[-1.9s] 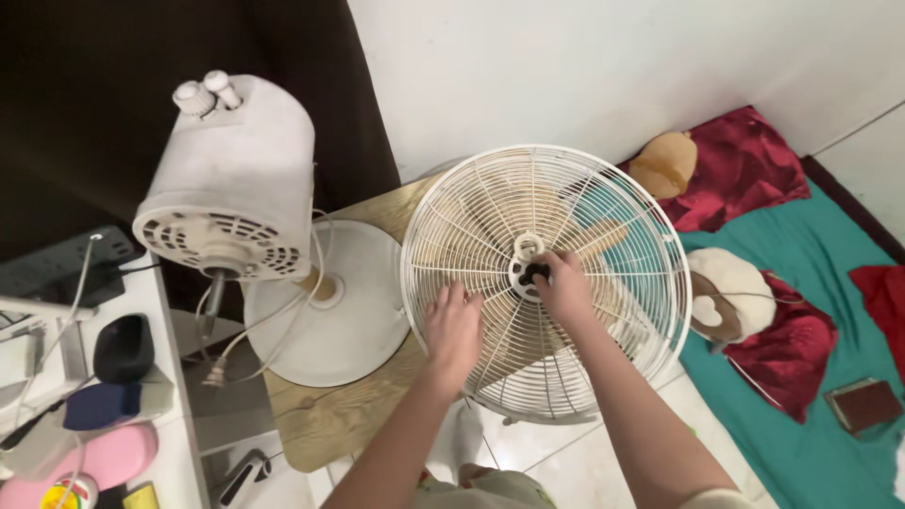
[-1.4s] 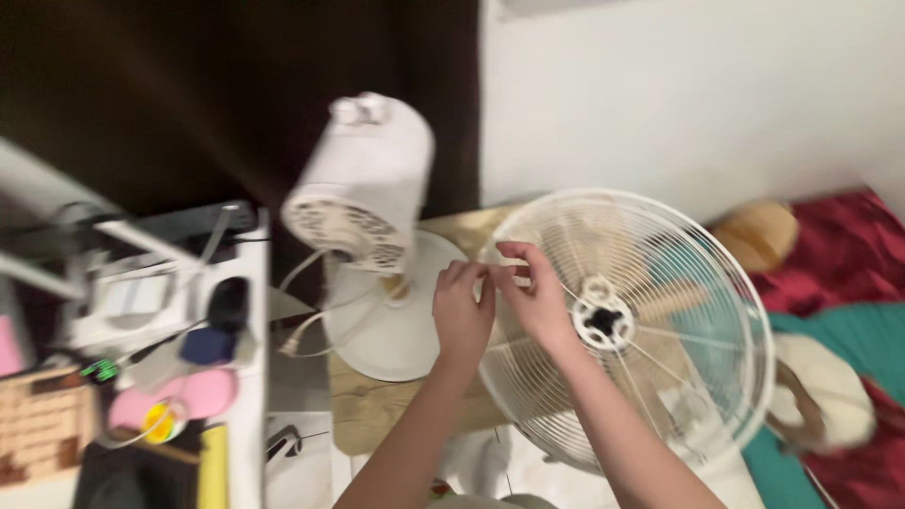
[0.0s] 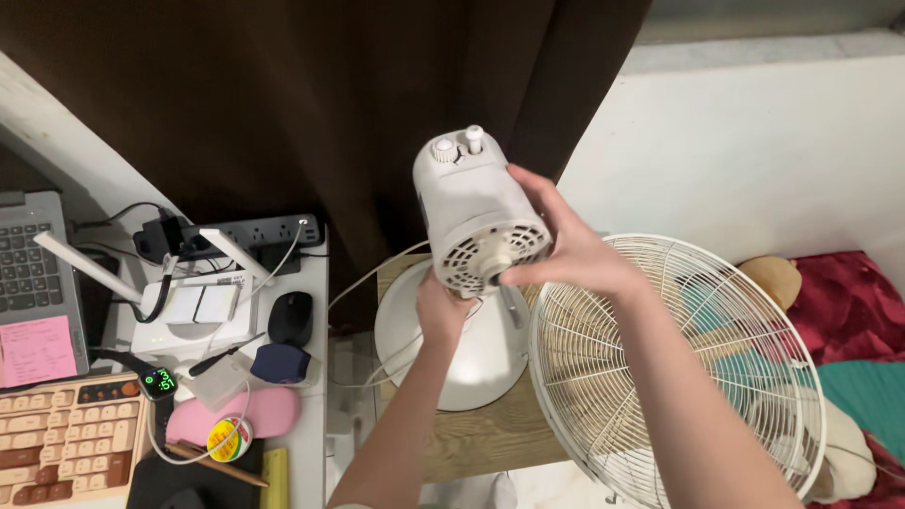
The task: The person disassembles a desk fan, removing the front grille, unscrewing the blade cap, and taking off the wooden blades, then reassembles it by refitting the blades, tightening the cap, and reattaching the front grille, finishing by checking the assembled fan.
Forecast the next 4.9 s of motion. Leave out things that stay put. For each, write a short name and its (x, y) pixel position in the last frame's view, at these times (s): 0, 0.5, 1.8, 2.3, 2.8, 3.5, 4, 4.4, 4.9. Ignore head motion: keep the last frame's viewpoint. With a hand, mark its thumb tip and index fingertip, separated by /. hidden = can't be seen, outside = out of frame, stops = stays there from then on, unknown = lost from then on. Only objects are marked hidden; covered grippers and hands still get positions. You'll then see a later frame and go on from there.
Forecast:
white fan motor and stand: (481, 247) (492, 250) (498, 261) stops
white rear fan grille with perforated hub: (665, 361) (665, 361) (665, 361) (665, 361) (665, 361) (657, 368) (677, 357) (735, 341) (736, 345)
cream plastic locking ring nut: (658, 335) (658, 335) (658, 335) (658, 335) (640, 345) (590, 373) (601, 363) (574, 340) hidden
left hand: (480, 290)/(456, 266) (492, 294)/(458, 264) (484, 313)/(444, 289) (618, 382)/(624, 363) (640, 372)/(636, 347) (596, 390)/(583, 366) (606, 383)/(598, 362) (583, 355)/(571, 338) (548, 349)/(549, 347)
right hand: (502, 283)/(508, 168) (530, 289)/(526, 174) (517, 333)/(573, 261) (654, 394)/(663, 373) (657, 401)/(660, 381) (636, 377)/(659, 351) (654, 357)/(681, 340) (714, 339)/(740, 326) (738, 338)/(747, 331)

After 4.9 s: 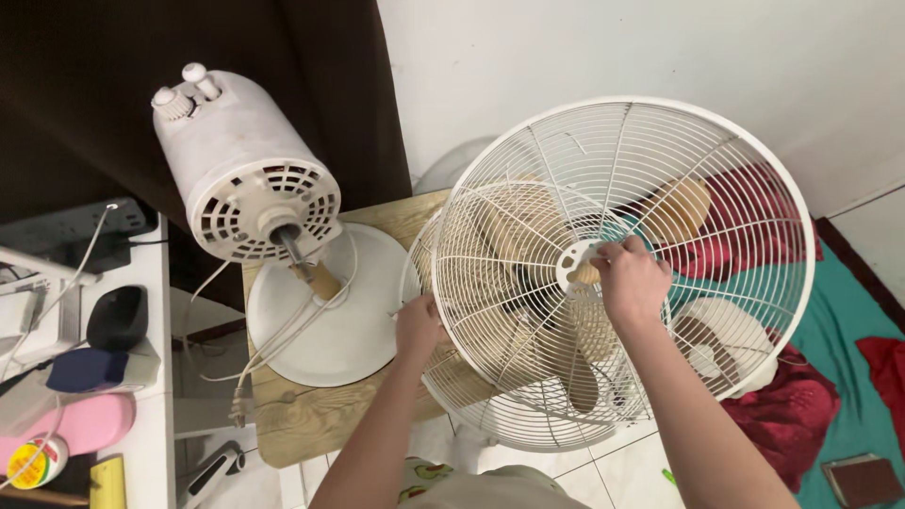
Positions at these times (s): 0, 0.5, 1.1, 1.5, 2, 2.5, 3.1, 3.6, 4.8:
white rear fan grille with perforated hub: (590, 267) (586, 275) (538, 267) (403, 269) (332, 297) (262, 261) (279, 233) (264, 227) (282, 210)
left hand: (434, 301)/(437, 300) (431, 274)/(435, 272) (362, 320)/(379, 314) (187, 352)/(214, 339) (58, 386)/(102, 373) outside outside/(13, 297) outside outside
right hand: (594, 261)/(602, 253) (587, 265)/(596, 258) (546, 249)/(557, 240) (421, 245)/(434, 234) (359, 270)/(372, 254) (358, 263)/(368, 232) (340, 250)/(348, 203) (329, 238)/(327, 199) (318, 240)/(325, 183)

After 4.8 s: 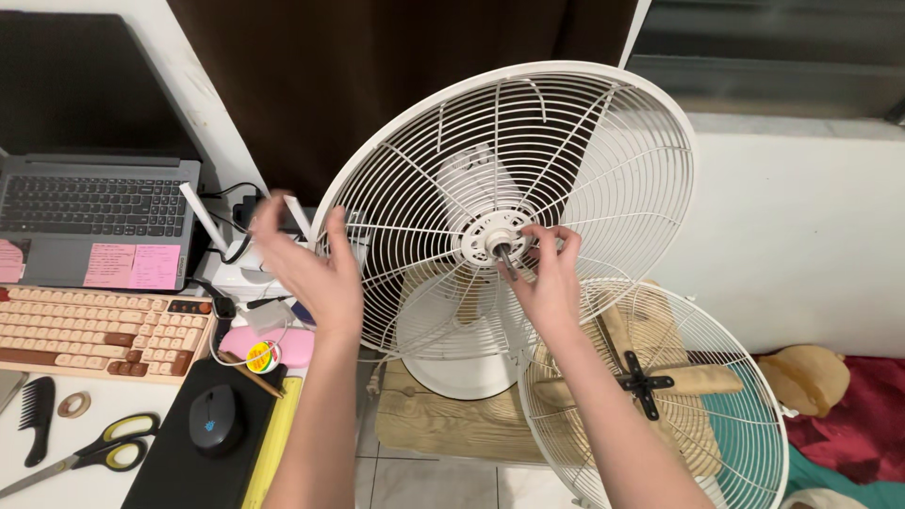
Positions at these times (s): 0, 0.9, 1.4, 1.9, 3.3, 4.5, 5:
cream plastic locking ring nut: hidden (570, 359) (570, 359) (561, 365) (587, 363) (515, 292) (500, 254)
left hand: (335, 213)/(289, 207) (467, 252)/(488, 215) (460, 255)/(477, 219) (469, 243)/(480, 217) (454, 252)/(477, 210) (455, 256)/(484, 219) (466, 251)/(486, 215)
right hand: (504, 269)/(527, 230) (480, 261)/(522, 228) (578, 337)/(596, 311) (550, 375)/(559, 346) (585, 363)/(599, 351) (519, 282)/(524, 271) (515, 264)/(511, 250)

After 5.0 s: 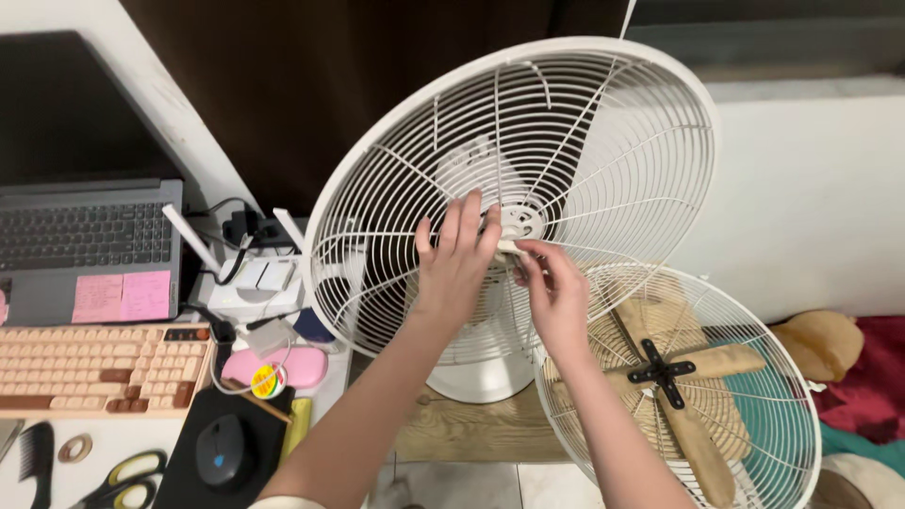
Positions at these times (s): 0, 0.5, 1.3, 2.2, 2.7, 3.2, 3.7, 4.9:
left hand: (472, 249)/(491, 209) (470, 244)/(494, 210) (474, 248)/(489, 205) (487, 250)/(490, 207) (494, 256)/(490, 205) (504, 259)/(492, 206) (497, 267)/(492, 206) (490, 266)/(492, 205)
right hand: (525, 258)/(520, 244) (525, 245)/(520, 230) (492, 264)/(513, 226) (496, 239)/(519, 253) (497, 268)/(531, 231) (514, 283)/(536, 252) (521, 284)/(532, 253) (529, 289)/(527, 274)

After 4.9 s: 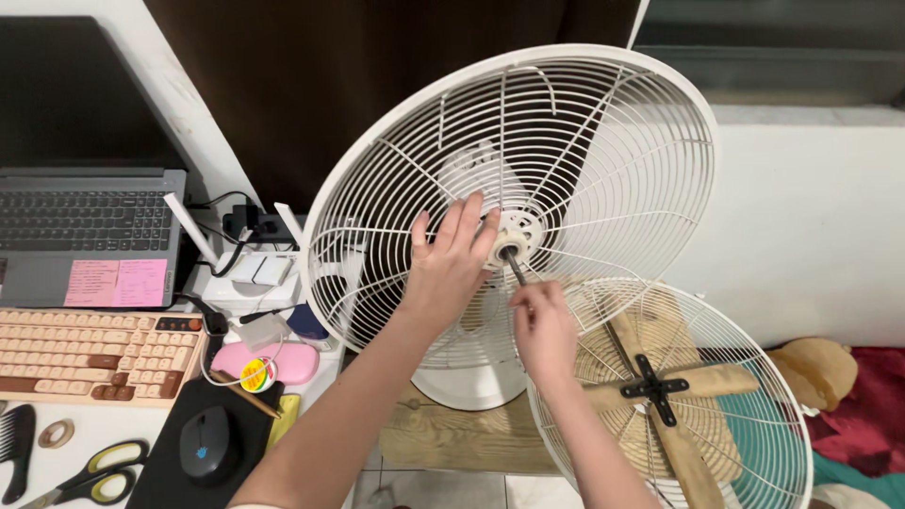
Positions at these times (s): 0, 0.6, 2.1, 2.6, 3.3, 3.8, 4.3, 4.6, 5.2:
left hand: (487, 273)/(492, 212) (471, 247)/(491, 207) (467, 258)/(490, 210) (469, 259)/(491, 211) (469, 268)/(491, 212) (463, 262)/(491, 211) (468, 257)/(491, 207) stops
right hand: (525, 298)/(524, 283) (536, 278)/(532, 249) (498, 282)/(529, 248) (493, 266)/(522, 238) (484, 289)/(513, 279) (508, 284)/(532, 242) (506, 286)/(533, 241) (504, 288)/(526, 259) (506, 290)/(517, 266)

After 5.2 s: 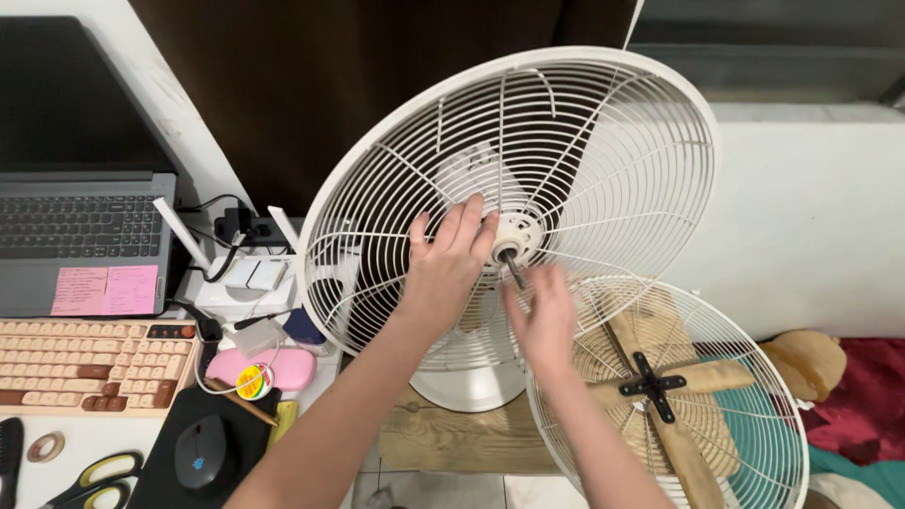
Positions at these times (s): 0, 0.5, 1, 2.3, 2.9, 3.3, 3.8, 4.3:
left hand: (466, 258)/(490, 211) (465, 260)/(488, 211) (466, 253)/(488, 211) (474, 259)/(491, 216) (483, 253)/(490, 217) (486, 252)/(491, 218) (487, 254)/(493, 220) (476, 261)/(495, 222)
right hand: (504, 293)/(515, 268) (505, 296)/(512, 274) (516, 284)/(523, 241) (489, 275)/(527, 257) (486, 276)/(520, 266) (489, 279)/(523, 264) (492, 271)/(519, 265) (485, 277)/(526, 237)

